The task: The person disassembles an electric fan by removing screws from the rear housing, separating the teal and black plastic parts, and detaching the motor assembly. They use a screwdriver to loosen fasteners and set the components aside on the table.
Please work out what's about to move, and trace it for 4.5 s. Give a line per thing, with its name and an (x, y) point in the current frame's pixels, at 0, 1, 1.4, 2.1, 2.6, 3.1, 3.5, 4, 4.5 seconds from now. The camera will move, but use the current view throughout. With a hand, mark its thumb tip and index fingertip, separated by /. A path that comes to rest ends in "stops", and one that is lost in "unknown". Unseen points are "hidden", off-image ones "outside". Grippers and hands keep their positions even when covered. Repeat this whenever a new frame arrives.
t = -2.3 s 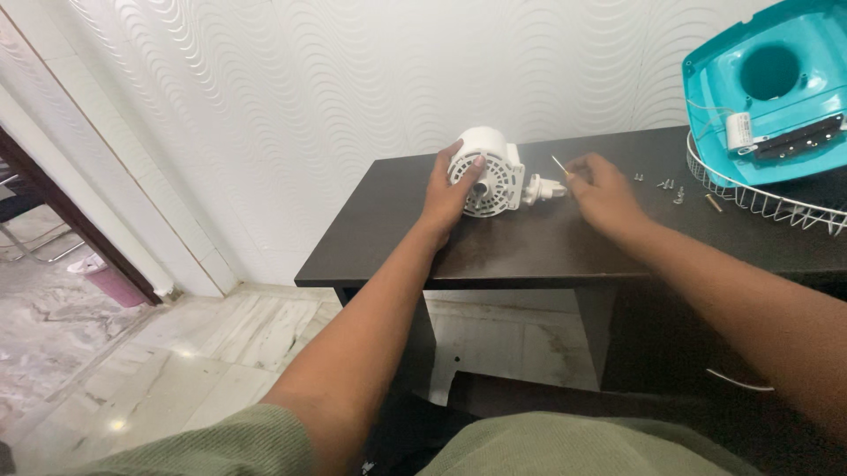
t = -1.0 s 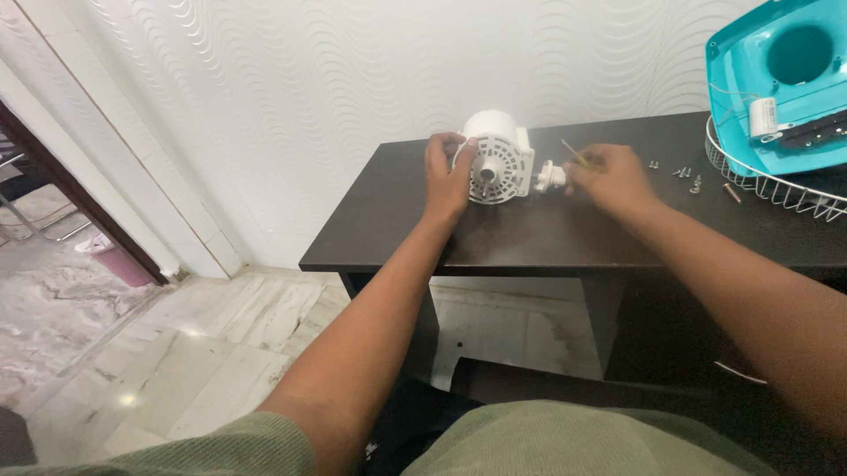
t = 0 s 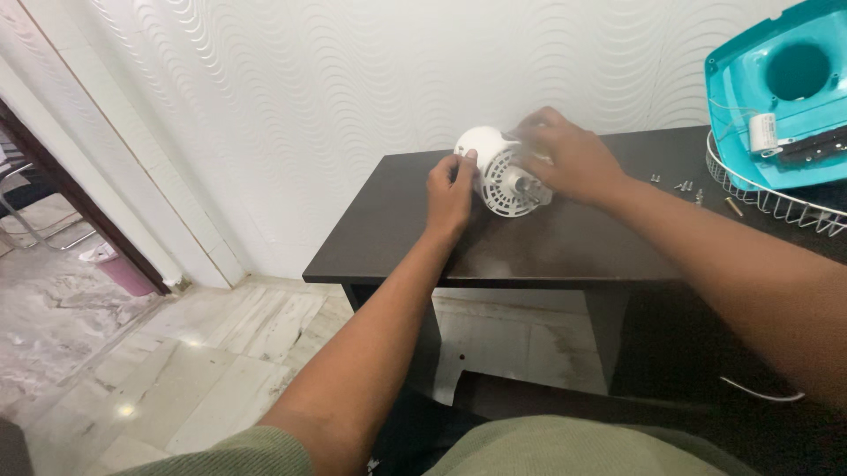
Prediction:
small yellow-handled screwdriver: (532, 151) (493, 163) (489, 167) (493, 166) (547, 187) (553, 184) (546, 186) (585, 166) (583, 165)
left hand: (472, 152)/(475, 173) (482, 149)/(481, 136) (480, 149)/(479, 136) (482, 150)/(486, 140) (437, 145)/(443, 139) (450, 153)/(453, 140) (464, 155)/(448, 138) (496, 202)/(493, 216) (509, 200)/(482, 209)
right hand: (518, 162)/(513, 140) (489, 197)/(483, 147) (489, 197)/(480, 147) (488, 208)/(486, 151) (525, 198)/(544, 175) (529, 196)/(546, 175) (526, 198)/(538, 174) (563, 172)/(568, 167) (558, 183)/(562, 164)

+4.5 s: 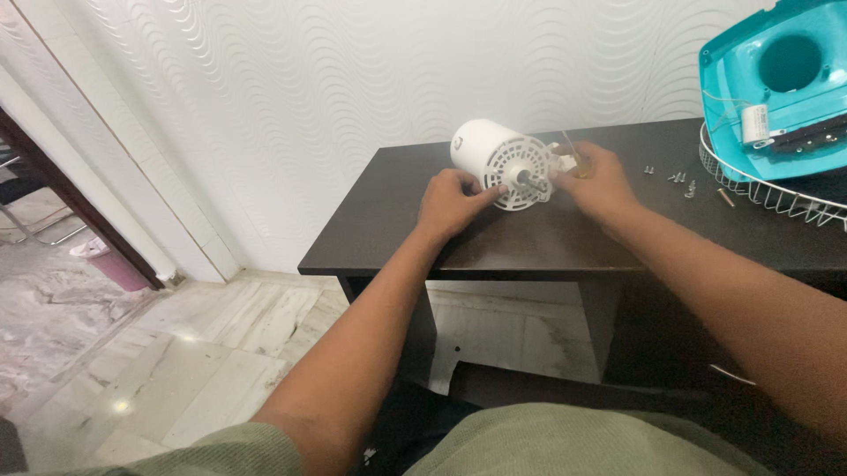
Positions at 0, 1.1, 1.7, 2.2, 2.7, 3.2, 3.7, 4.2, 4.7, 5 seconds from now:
white fan motor assembly: (491, 153) (482, 171) (480, 172) (479, 174) (477, 177) (482, 178) (484, 175) (484, 164) stops
round white vented motor cover: (519, 173) (505, 185) (500, 188) (501, 194) (502, 205) (544, 197) (588, 152) (586, 159) (593, 159) (593, 159)
small yellow-handled screwdriver: (577, 156) (506, 133) (514, 134) (485, 157) (504, 180) (549, 136) (604, 148) (594, 174) (600, 171) (600, 178)
left hand: (504, 191)/(477, 201) (497, 135)/(499, 135) (502, 138)/(502, 146) (502, 157)/(503, 140) (503, 143)/(503, 148) (498, 144)/(503, 151) (491, 141)/(495, 140) (451, 142)/(446, 125) (486, 177)/(446, 126) (471, 174)/(437, 125)
right hand: (552, 174)/(557, 154) (498, 150)/(488, 141) (503, 152)/(505, 139) (474, 194)/(480, 153) (498, 203)/(493, 178) (540, 164)/(542, 155) (596, 164)/(600, 144) (598, 182)/(593, 168) (607, 185)/(602, 166) (598, 187)/(599, 169)

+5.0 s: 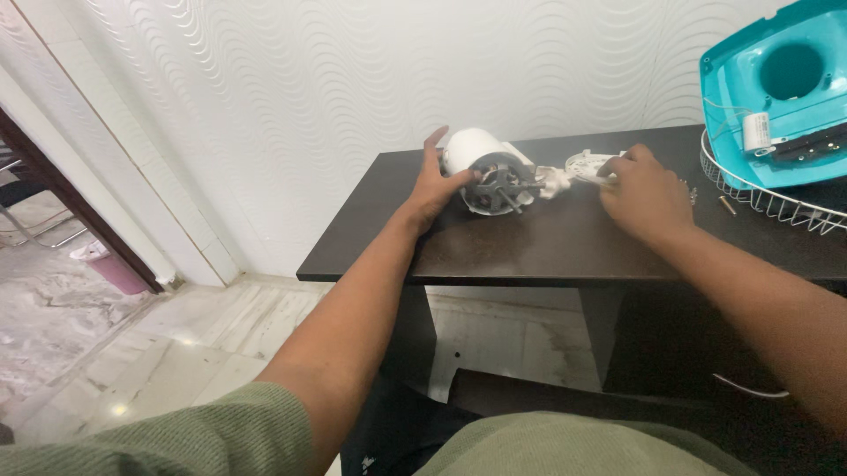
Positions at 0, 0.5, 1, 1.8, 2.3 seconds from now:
white fan motor assembly: (488, 169) (472, 167) (470, 167) (481, 169) (482, 167)
small yellow-handled screwdriver: (605, 182) (582, 185) (509, 218) (542, 177) (566, 185)
left hand: (476, 177)/(442, 128) (438, 152)/(437, 131) (439, 158)/(441, 135) (454, 148)/(440, 123) (464, 151)/(456, 130)
right hand: (604, 192)/(604, 174) (562, 190)/(562, 174) (476, 224)/(502, 195) (527, 192)/(536, 186) (540, 204)/(550, 179)

